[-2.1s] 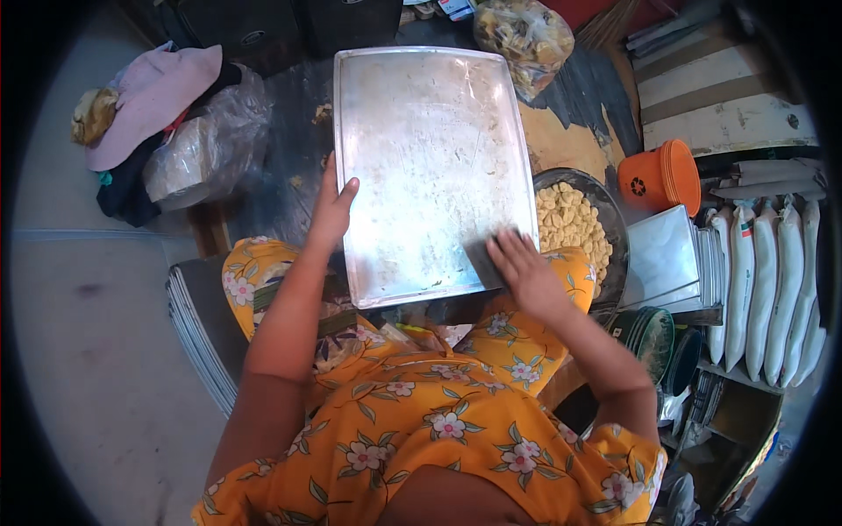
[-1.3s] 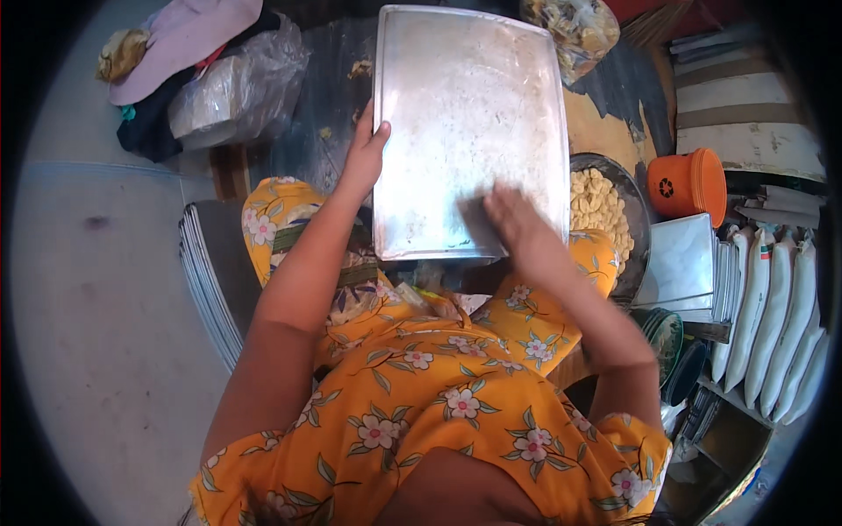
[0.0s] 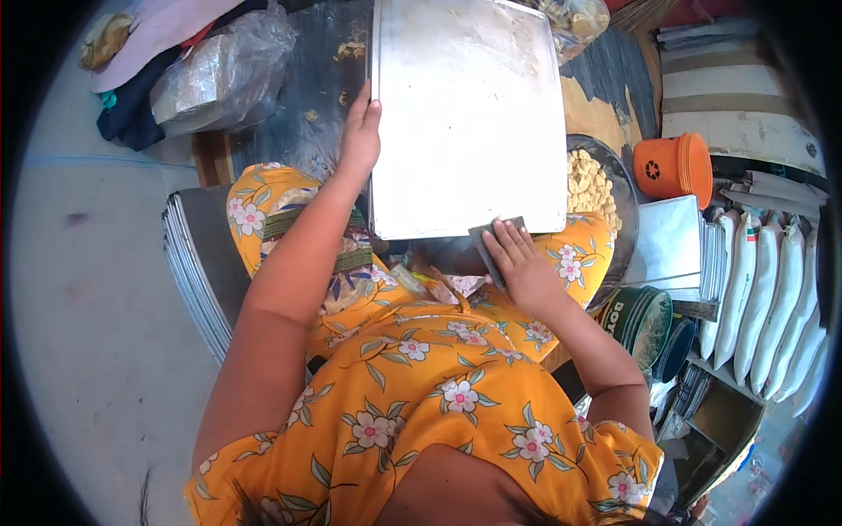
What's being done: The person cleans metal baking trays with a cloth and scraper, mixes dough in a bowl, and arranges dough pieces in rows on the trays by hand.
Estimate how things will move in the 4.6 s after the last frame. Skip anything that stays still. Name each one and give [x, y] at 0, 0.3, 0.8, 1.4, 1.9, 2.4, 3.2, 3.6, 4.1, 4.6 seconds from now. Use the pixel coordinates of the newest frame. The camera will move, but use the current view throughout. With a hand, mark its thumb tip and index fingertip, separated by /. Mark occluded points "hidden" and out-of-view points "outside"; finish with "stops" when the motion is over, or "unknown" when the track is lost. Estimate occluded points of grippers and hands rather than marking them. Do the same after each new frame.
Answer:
metal baking tray: [467, 118] [470, 116] [460, 109] [463, 104] [463, 104] [463, 104] [460, 105] [468, 101] [464, 108] [471, 118]
dark flat scraper: [495, 247] [476, 109] [445, 142] [308, 90] [117, 48] [129, 41] stops
patterned cloth: [335, 256] [335, 256] [335, 256] [335, 256] [307, 254] [300, 212] [375, 54] [376, 42] outside [538, 63]
left hand: [376, 101]/[371, 85] [379, 97]/[374, 81] [371, 107]/[362, 90] [293, 73]/[312, 70] [89, 62]/[95, 67] [233, 151]/[226, 135] [376, 178]/[358, 153] [398, 158]/[375, 116] [379, 155]/[341, 126] [375, 146]/[341, 120]
right hand: [497, 265]/[491, 225] [471, 129]/[473, 96] [438, 160]/[438, 126] [319, 111]/[293, 78] [288, 164]/[275, 159] [317, 237]/[299, 204] [392, 67]/[371, 40] [367, 62]/[351, 30] [504, 11]/outside [510, 77]/[520, 45]

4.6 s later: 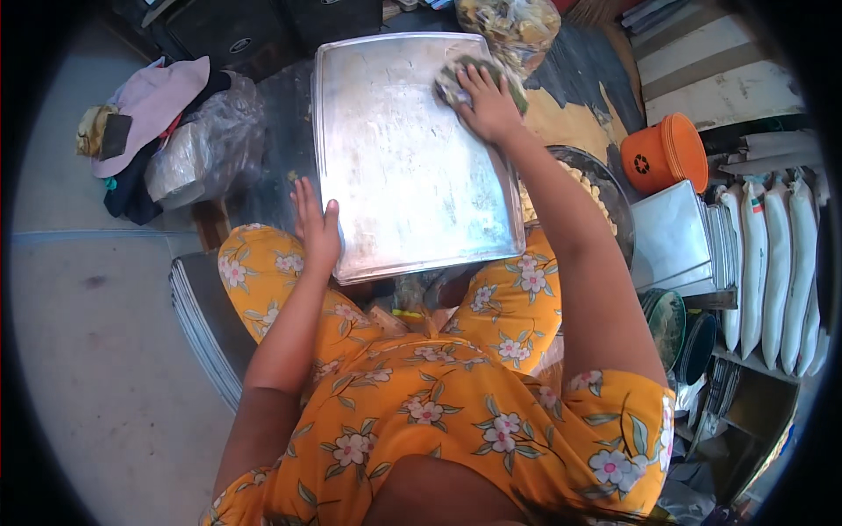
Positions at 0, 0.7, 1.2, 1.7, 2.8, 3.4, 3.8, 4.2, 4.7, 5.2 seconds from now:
metal baking tray: [416, 158] [424, 112] stops
patterned cloth: [479, 85] [267, 257] [309, 282] stops
bunch of dough pieces: hidden hidden [562, 215] [562, 215] [562, 215] [547, 221] [542, 216] [542, 213] [536, 217] [590, 186]
left hand: [334, 200]/[304, 181] [179, 229]/[191, 205] [195, 226]/[190, 183] [574, 196]/[562, 181] [526, 225]/[509, 215] [516, 239]/[521, 223] [513, 235]/[521, 205] [507, 233]/[536, 199] [502, 239]/[524, 212] [565, 191]/[580, 171]
right hand: [456, 106]/[460, 71] [279, 266]/[272, 235] [315, 281]/[309, 244] [570, 233]/[582, 230] [516, 235]/[526, 217] [511, 257]/[520, 239] [516, 234]/[535, 214] [520, 244]/[544, 210] [515, 250]/[532, 224] [580, 201]/[591, 181]

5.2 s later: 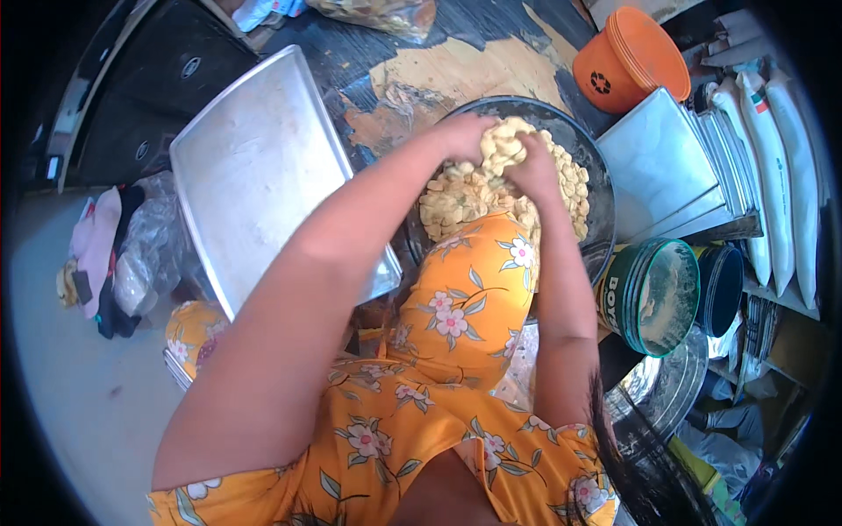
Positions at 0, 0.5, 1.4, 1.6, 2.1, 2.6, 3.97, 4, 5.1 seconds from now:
bunch of dough pieces: [503, 147] [239, 174] [267, 231] stops
left hand: [479, 163]/[494, 129] [252, 208]/[224, 140] [210, 174]/[212, 167] [209, 139]/[202, 125] [234, 127]/[232, 112] [248, 118]/[249, 95] [215, 130]/[212, 113] [218, 128]/[216, 110] [220, 156]/[218, 142]
right hand: [506, 166]/[514, 135] [281, 185]/[256, 130] [240, 175]/[237, 170] [233, 130]/[236, 118] [264, 109]/[259, 95] [271, 98]/[272, 82] [280, 96]/[268, 74] [280, 96]/[266, 74] [241, 148]/[234, 125]

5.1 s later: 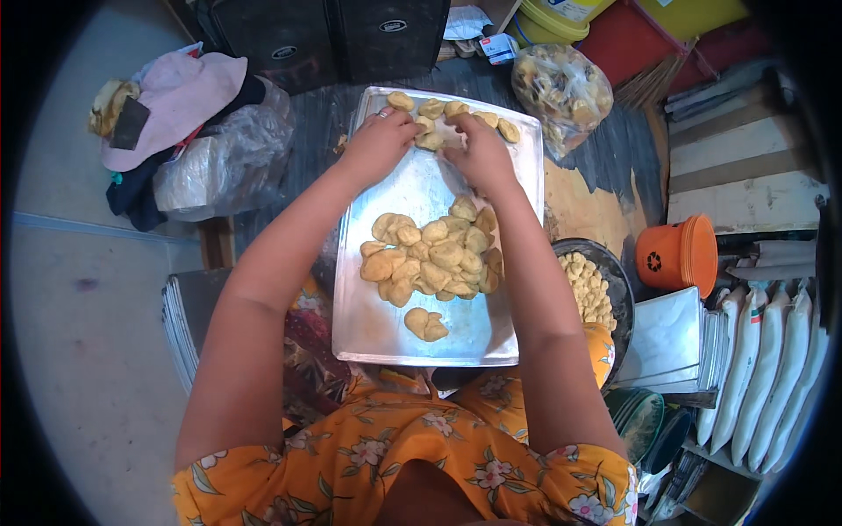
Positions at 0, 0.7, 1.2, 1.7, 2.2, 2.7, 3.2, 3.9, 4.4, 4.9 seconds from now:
left hand: [408, 140]/[414, 126] [395, 132]/[405, 112] [468, 157]/[484, 143] [467, 147]/[466, 144] [480, 155]/[499, 139] [476, 147]/[485, 138] [478, 147]/[481, 133] [391, 226]/[391, 200] [396, 171]/[403, 142] [387, 141]/[393, 124]
right hand: [438, 154]/[445, 128] [472, 180]/[479, 159] [489, 177]/[498, 158] [546, 169]/[549, 167] [509, 165]/[516, 145] [559, 156]/[565, 155] [500, 167]/[503, 148] [454, 213]/[451, 203] [406, 172]/[407, 152] [441, 162]/[441, 147]

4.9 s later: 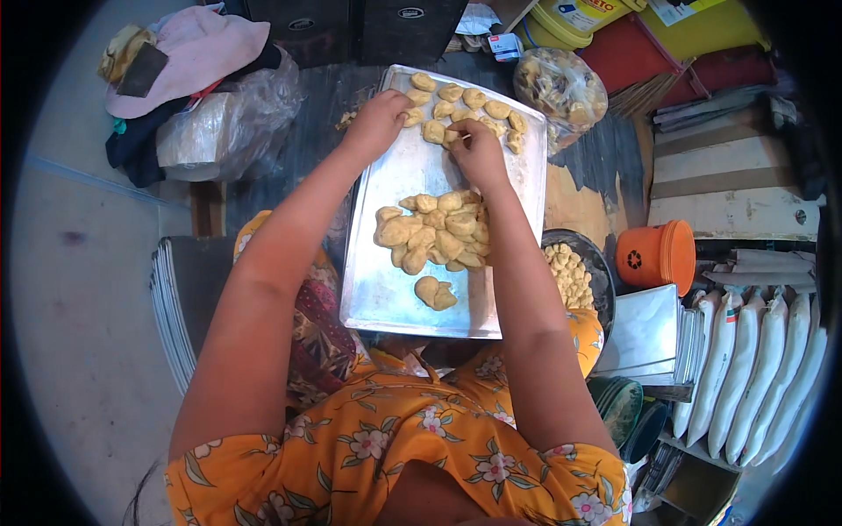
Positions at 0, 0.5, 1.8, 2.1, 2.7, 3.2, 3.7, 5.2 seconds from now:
left hand: [404, 119]/[411, 103] [431, 144]/[438, 131] [451, 149]/[461, 141] [407, 214]/[412, 199] [405, 149]/[406, 130] [392, 164]/[409, 134] [400, 152]/[417, 114] [433, 187]/[440, 181]
right hand: [453, 144]/[454, 131] [451, 211]/[442, 197] [491, 171]/[498, 160] [502, 170]/[513, 155] [441, 162]/[446, 145] [424, 177]/[419, 142] [443, 177]/[450, 159] [502, 192]/[509, 187]

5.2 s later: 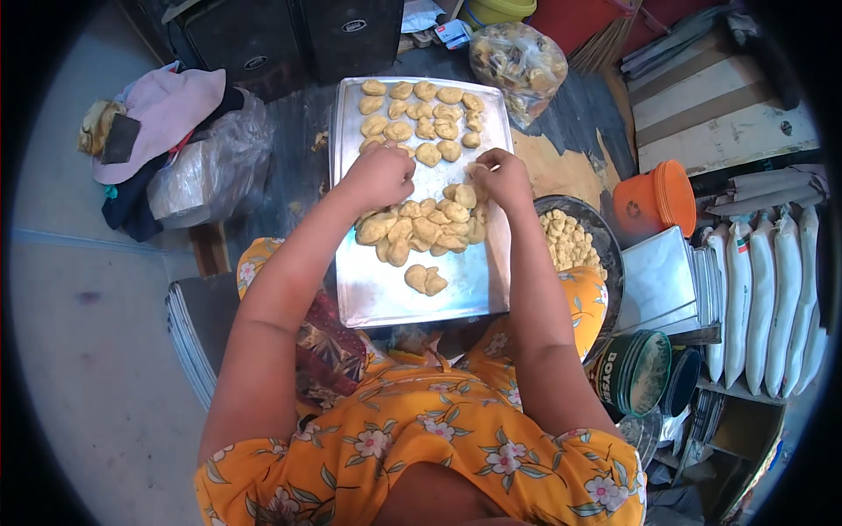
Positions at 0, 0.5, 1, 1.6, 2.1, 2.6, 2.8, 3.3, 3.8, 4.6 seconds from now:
left hand: [403, 181]/[409, 174] [429, 166]/[435, 151] [382, 200]/[385, 189] [370, 175]/[376, 157] [403, 181]/[405, 167] [420, 179]/[424, 169] [427, 174]/[425, 164] [408, 223]/[406, 205] [370, 184]/[360, 161] [400, 183]/[398, 172]
right hand: [472, 171]/[479, 164] [477, 170]/[477, 158] [453, 199]/[463, 183] [405, 179]/[401, 166] [429, 169]/[430, 160] [454, 171]/[459, 157] [449, 188]/[454, 172] [473, 181]/[477, 166] [457, 181]/[454, 163] [466, 144]/[479, 131]

